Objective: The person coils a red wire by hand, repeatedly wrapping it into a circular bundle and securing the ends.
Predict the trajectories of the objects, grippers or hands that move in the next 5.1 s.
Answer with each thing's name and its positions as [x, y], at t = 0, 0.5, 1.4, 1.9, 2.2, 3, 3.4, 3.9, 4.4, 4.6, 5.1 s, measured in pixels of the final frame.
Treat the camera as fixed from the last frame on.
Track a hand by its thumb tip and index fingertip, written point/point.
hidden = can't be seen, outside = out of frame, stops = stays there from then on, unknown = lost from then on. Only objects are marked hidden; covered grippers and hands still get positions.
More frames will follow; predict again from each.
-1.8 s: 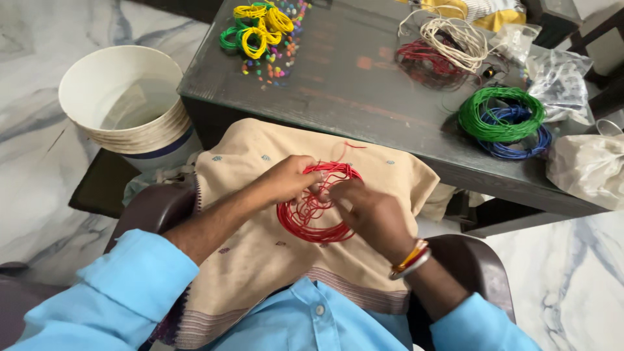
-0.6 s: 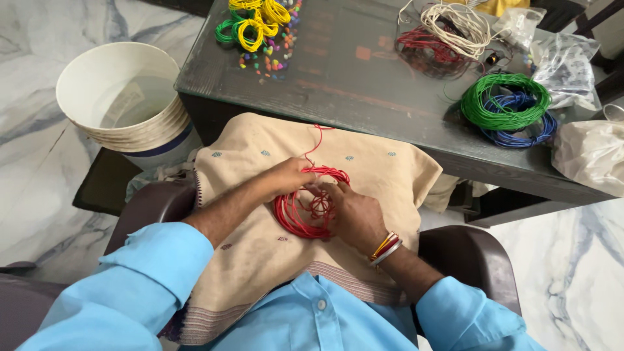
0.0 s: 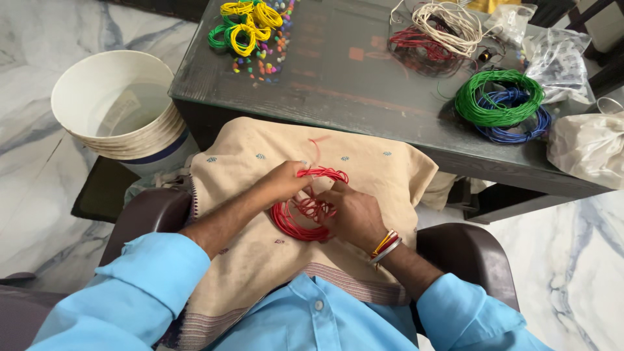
large red wire bundle: [308, 206] [310, 198] [317, 182] [344, 209] [311, 127] [292, 125] [303, 130] [325, 148] [306, 145] [299, 144] [293, 168]
left hand: [311, 177]/[312, 176] [318, 171]/[319, 178] [309, 155]/[311, 158] [332, 188]/[331, 194] [270, 101]/[279, 114] [251, 91]/[258, 105] [274, 101]/[280, 114] [304, 134]/[310, 148] [293, 127]/[295, 133] [283, 120]/[284, 131] [282, 143]/[289, 144]
right hand: [321, 216]/[319, 199] [320, 209]/[318, 185] [343, 195]/[338, 177] [422, 131]/[413, 134] [345, 218]/[338, 212] [339, 210]/[330, 189] [354, 179]/[360, 179] [331, 184]/[334, 197] [338, 199]/[322, 176] [366, 211]/[354, 215] [299, 176]/[306, 145]

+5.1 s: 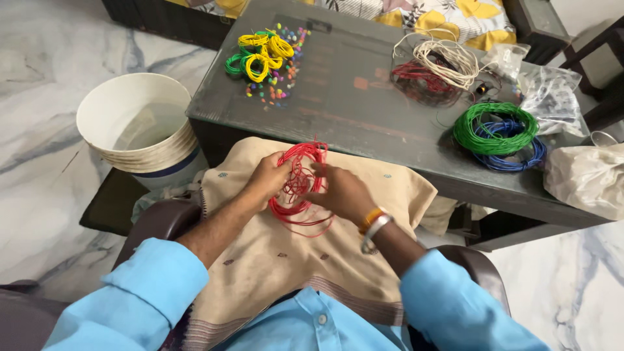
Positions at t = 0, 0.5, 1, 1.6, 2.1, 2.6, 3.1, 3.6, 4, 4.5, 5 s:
large red wire bundle: [300, 183] [287, 183] [273, 156] [240, 121] [294, 109] [200, 64] [322, 152] [285, 167] [295, 185] [311, 231] [323, 217]
single red wire (small coil): hidden hidden hidden hidden hidden hidden hidden [367, 145] [453, 189] [387, 225] [340, 134]
left hand: [291, 159]/[297, 160] [290, 156]/[288, 162] [270, 118]/[280, 142] [203, 77]/[231, 102] [252, 61]/[277, 93] [158, 24]/[183, 54] [285, 109]/[297, 136] [284, 145]/[280, 148] [293, 174]/[291, 171] [329, 221]/[309, 206] [221, 100]/[232, 106]
right hand: [306, 191]/[314, 161] [287, 183]/[293, 180] [555, 142]/[522, 164] [399, 210]/[376, 215] [358, 159]/[320, 165] [414, 183]/[409, 185] [396, 174]/[391, 148] [385, 176]/[377, 172] [518, 171]/[508, 161] [391, 194]/[374, 190] [419, 192]/[413, 187]

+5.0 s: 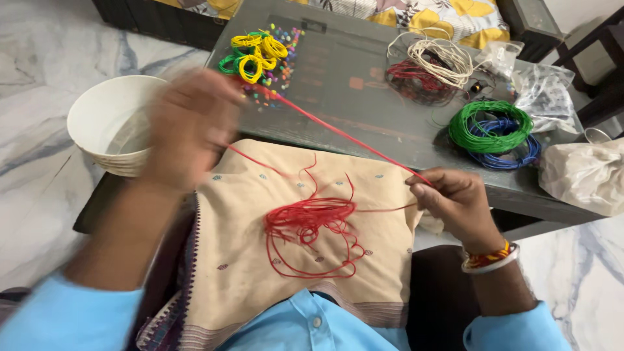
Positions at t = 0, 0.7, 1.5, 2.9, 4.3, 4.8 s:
large red wire bundle: [310, 219] [310, 219] [310, 219] [285, 133] [313, 194] [313, 194]
single red wire (small coil): [336, 132] [333, 201] [195, 161] [401, 154] [380, 134] [183, 182]
left hand: [216, 99]/[227, 105] [324, 186]/[335, 164] [132, 103]/[132, 91] [246, 143]/[257, 147] [171, 49]/[198, 66] [53, 119]/[105, 120]
right hand: [417, 189]/[411, 184] [353, 218]/[338, 216] [335, 211]/[330, 202] [464, 142]/[457, 138] unknown

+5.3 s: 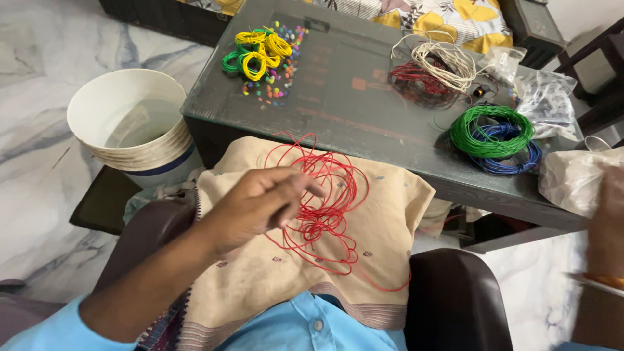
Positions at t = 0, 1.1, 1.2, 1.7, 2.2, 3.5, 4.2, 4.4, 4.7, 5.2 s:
single red wire (small coil): [382, 286] [352, 190] [356, 191] [360, 190] [334, 205] [290, 206] [305, 205] [291, 189] [328, 210] [301, 193]
left hand: [301, 180]/[321, 199] [323, 202]/[320, 202] [315, 199]/[301, 201] [306, 188]/[304, 197] [308, 181]/[295, 192] [300, 157]/[301, 192] [303, 163]/[324, 195] [285, 148]/[312, 172] [333, 199]/[354, 225] [296, 159]/[316, 181]
right hand: [581, 153]/[606, 118] [352, 213]/[346, 206] [352, 213]/[350, 206] [366, 201]/[362, 194] [342, 222]/[339, 212] [308, 256]/[307, 245] [331, 218]/[319, 215] [312, 255]/[309, 242] [363, 215]/[358, 203] [329, 239]/[318, 225]

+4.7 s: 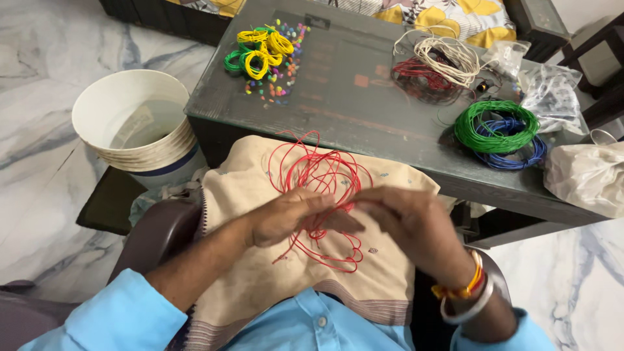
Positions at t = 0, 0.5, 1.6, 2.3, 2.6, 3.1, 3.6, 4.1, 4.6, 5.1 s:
single red wire (small coil): [327, 208] [299, 191] [312, 188] [291, 177] [315, 208] [293, 180] [331, 205] [306, 175] [295, 173] [289, 178]
left hand: [331, 197]/[353, 223] [293, 157]/[313, 179] [313, 162]/[340, 175] [274, 140]/[293, 159] [324, 190]/[339, 210] [275, 138]/[289, 156] [330, 196]/[342, 223] [295, 156]/[316, 184] [274, 132]/[275, 161] [287, 144]/[298, 168]
right hand: [362, 213]/[356, 201] [329, 237]/[317, 223] [347, 253]/[332, 243] [318, 242]/[315, 232] [353, 226]/[349, 213] [336, 210]/[323, 210] [364, 209]/[357, 197] [355, 194]/[347, 183] [380, 175]/[367, 167] [321, 249]/[316, 234]

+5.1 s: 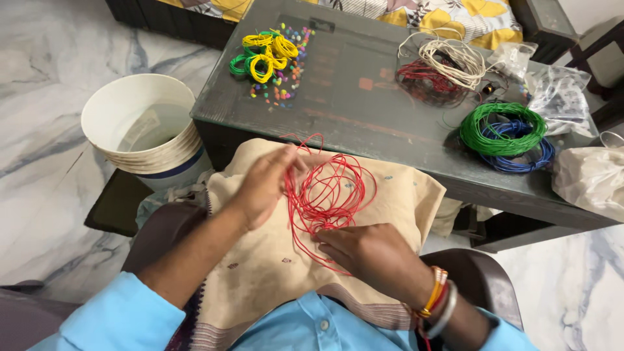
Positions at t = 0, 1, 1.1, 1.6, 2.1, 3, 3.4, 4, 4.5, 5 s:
single red wire (small coil): [292, 180] [309, 184] [306, 181] [335, 209] [336, 221] [334, 226] [335, 229] [339, 224] [338, 211] [338, 215]
left hand: [290, 146]/[301, 170] [297, 156]/[311, 183] [290, 151]/[303, 177] [318, 182]/[315, 218] [317, 176]/[331, 216] [334, 214]/[329, 224] [335, 215]/[327, 219] [330, 209]/[326, 218] [330, 195]/[329, 198] [335, 204]/[331, 206]
right hand: [323, 251]/[319, 236] [320, 228]/[306, 224] [319, 245]/[308, 234] [346, 216]/[330, 190] [353, 204]/[340, 196] [343, 212]/[336, 206] [345, 210]/[338, 208] [356, 209]/[347, 203] [368, 203]/[363, 194] [353, 218]/[355, 206]

